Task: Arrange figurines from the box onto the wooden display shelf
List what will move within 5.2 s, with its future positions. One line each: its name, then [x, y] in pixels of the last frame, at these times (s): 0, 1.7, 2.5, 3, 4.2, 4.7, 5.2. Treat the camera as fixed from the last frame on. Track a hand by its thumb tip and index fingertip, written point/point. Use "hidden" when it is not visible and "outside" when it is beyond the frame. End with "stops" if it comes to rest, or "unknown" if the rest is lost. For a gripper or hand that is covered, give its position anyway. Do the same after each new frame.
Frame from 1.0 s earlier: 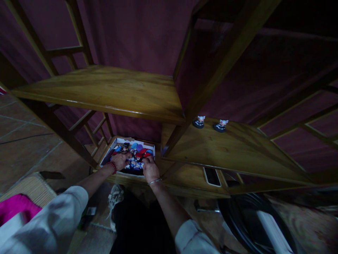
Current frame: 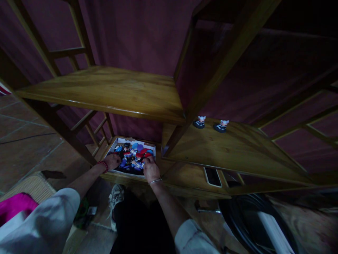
right hand: [146, 164]/[142, 162] [145, 164]/[142, 162] [153, 165]/[151, 157] [153, 168]/[152, 155] [152, 171]/[153, 158] stops

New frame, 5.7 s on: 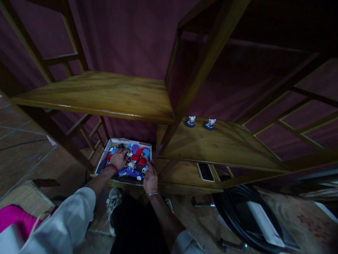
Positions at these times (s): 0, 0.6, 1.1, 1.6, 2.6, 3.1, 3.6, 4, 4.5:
left hand: [127, 156]/[130, 152] [127, 156]/[128, 150] [126, 153]/[128, 151] [139, 156]/[141, 149] [136, 152]/[138, 149] [132, 159]/[136, 155] [120, 162]/[124, 161] [114, 162]/[118, 162] [117, 171]/[115, 170]
right hand: [149, 172]/[148, 160] [149, 172]/[147, 160] [149, 172]/[147, 160] [149, 171]/[147, 161] [149, 170]/[148, 162] [149, 172]/[145, 165] stops

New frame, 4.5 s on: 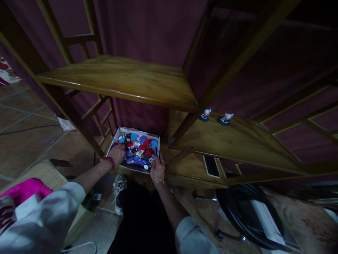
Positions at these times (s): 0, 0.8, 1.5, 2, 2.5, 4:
right hand: [156, 162]/[152, 155] [156, 160]/[152, 152] [156, 158]/[152, 153] [155, 158]/[151, 153] [154, 154]/[149, 149] [145, 156]/[146, 152]

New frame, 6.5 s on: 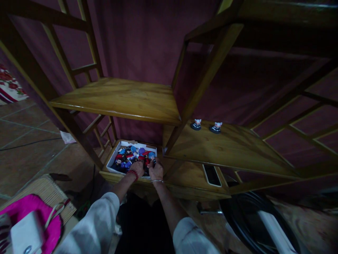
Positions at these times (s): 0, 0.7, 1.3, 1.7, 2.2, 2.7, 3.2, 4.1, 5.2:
small white-headed figurine: [154, 163] [153, 163] [154, 165] [154, 167] [158, 170] [162, 174] [164, 180] [171, 187] [170, 188]
dark round figurine base: hidden hidden hidden [145, 171] [147, 173] [151, 180] [153, 189] [159, 195] [163, 200]
left hand: [145, 168]/[145, 165] [146, 170]/[146, 166] [146, 169]/[146, 166] [146, 172]/[150, 163] [148, 172]/[150, 165] [147, 183]/[150, 170] [151, 191]/[153, 180] [156, 199]/[157, 183] [164, 205]/[162, 188]

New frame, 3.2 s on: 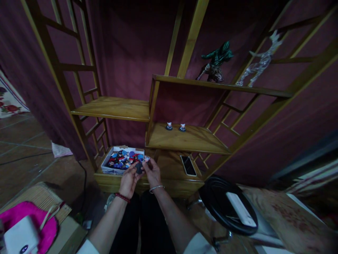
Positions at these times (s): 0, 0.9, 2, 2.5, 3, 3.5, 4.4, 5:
dark round figurine base: [139, 168] [142, 169] [144, 168] [145, 168] [145, 169] [145, 170] stops
left hand: [138, 169]/[139, 162] [140, 171]/[141, 162] [144, 169]/[143, 163] [144, 169]/[143, 163] [144, 169]/[143, 164] [145, 169]/[145, 166] [143, 166]/[147, 171] [141, 165]/[147, 172]
right hand: [144, 162]/[144, 159] [149, 164]/[148, 162] [148, 165]/[148, 162] [148, 166]/[147, 162] [148, 166]/[147, 162] [148, 167]/[147, 162] stops

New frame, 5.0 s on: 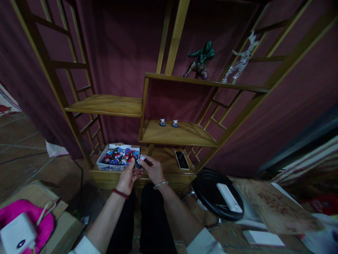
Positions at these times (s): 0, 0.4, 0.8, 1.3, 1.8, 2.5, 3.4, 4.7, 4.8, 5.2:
small white-headed figurine: [142, 159] [142, 161] [144, 162] [144, 164] [148, 165] [146, 163] [144, 161] [144, 160] [144, 159] [147, 158]
dark round figurine base: [138, 164] [139, 166] [140, 169] [141, 171] [144, 172] [143, 170] [142, 168] [142, 166] [142, 165] [145, 165]
left hand: [134, 158]/[140, 164] [137, 160]/[141, 164] [139, 164]/[142, 164] [139, 167]/[141, 168] [143, 167]/[144, 168] [142, 165]/[143, 166] [141, 164]/[143, 165] [139, 162]/[144, 165] [139, 161]/[144, 164] [142, 161]/[145, 161]
right hand: [141, 162]/[140, 157] [141, 163]/[140, 159] [142, 165]/[141, 162] [142, 167]/[141, 165] [146, 168]/[145, 165] [144, 166]/[143, 164] [143, 164]/[142, 161] [143, 163]/[141, 159] [143, 162]/[141, 158] [146, 162]/[145, 157]

